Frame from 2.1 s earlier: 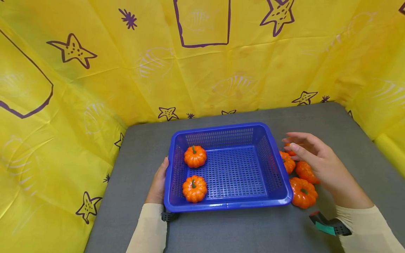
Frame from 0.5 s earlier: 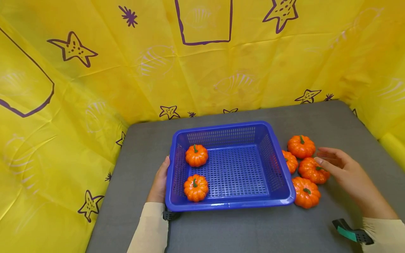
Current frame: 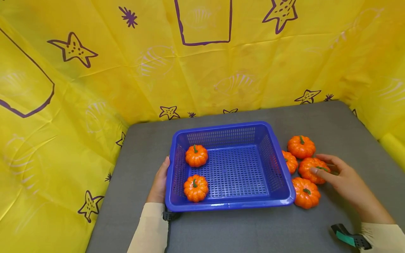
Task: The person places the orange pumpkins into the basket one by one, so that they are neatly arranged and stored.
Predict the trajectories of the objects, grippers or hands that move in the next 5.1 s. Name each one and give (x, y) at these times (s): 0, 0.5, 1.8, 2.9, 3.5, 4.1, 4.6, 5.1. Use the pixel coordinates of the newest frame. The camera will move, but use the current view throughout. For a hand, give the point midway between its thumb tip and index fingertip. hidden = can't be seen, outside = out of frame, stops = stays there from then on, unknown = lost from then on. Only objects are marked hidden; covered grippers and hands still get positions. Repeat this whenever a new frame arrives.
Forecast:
small orange pumpkin: (314, 171) (314, 171) (319, 169) (318, 162) (310, 159) (300, 158) (293, 155) (286, 155)
right hand: (314, 163) (313, 165) (319, 165) (318, 156) (309, 154) (301, 154) (293, 153) (283, 152)

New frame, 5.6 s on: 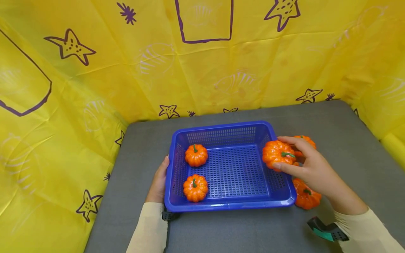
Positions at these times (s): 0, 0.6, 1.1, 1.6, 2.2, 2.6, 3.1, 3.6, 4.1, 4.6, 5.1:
small orange pumpkin: (278, 155) (269, 156) (260, 152) (251, 148) (243, 143) (237, 140) (227, 134) (222, 136) (219, 143) (219, 151) (220, 154)
right hand: (275, 152) (266, 152) (255, 149) (245, 145) (238, 140) (232, 137) (222, 131) (216, 132) (213, 140) (212, 149) (213, 152)

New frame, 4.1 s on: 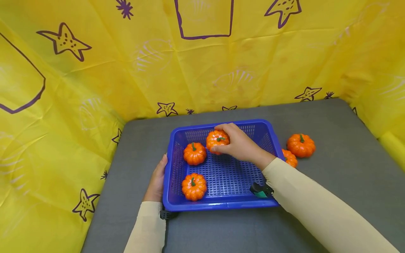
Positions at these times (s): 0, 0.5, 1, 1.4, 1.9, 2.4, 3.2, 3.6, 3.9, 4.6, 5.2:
small orange pumpkin: (218, 142) (218, 150) (219, 152) stops
right hand: (212, 139) (211, 147) (212, 151) (212, 151) (213, 149) (213, 144) (215, 134) (220, 127) (227, 126) (240, 128) (252, 124)

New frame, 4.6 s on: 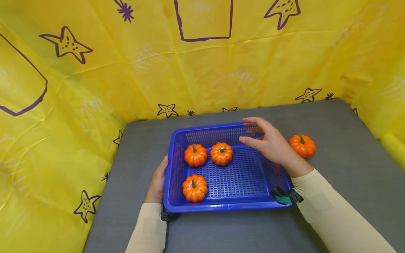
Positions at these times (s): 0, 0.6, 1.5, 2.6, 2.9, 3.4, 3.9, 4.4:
right hand: (240, 129) (252, 125) (272, 123) (297, 126) (301, 128) (305, 131) (303, 136) (300, 143)

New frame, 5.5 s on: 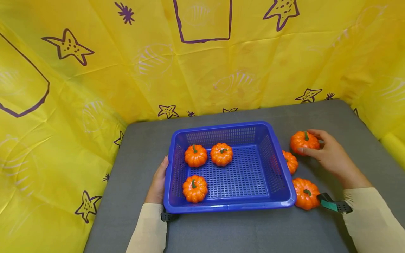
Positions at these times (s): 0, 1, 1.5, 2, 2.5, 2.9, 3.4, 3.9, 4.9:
small orange pumpkin: (304, 143) (303, 137) (297, 137) (291, 138) (278, 142) (266, 147) (251, 156) (240, 168) (221, 182)
right hand: (304, 139) (302, 134) (297, 134) (291, 136) (278, 141) (264, 145) (249, 155) (234, 167) (215, 183)

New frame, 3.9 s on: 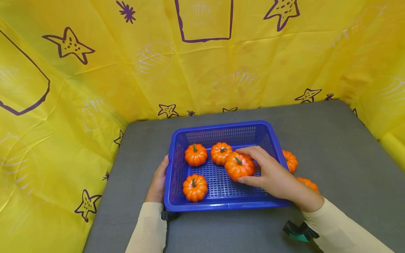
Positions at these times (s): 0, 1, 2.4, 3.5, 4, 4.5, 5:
small orange pumpkin: (240, 167) (221, 181) (223, 186) stops
right hand: (235, 166) (215, 182) (218, 186) (218, 181) (218, 176) (220, 174) (226, 172)

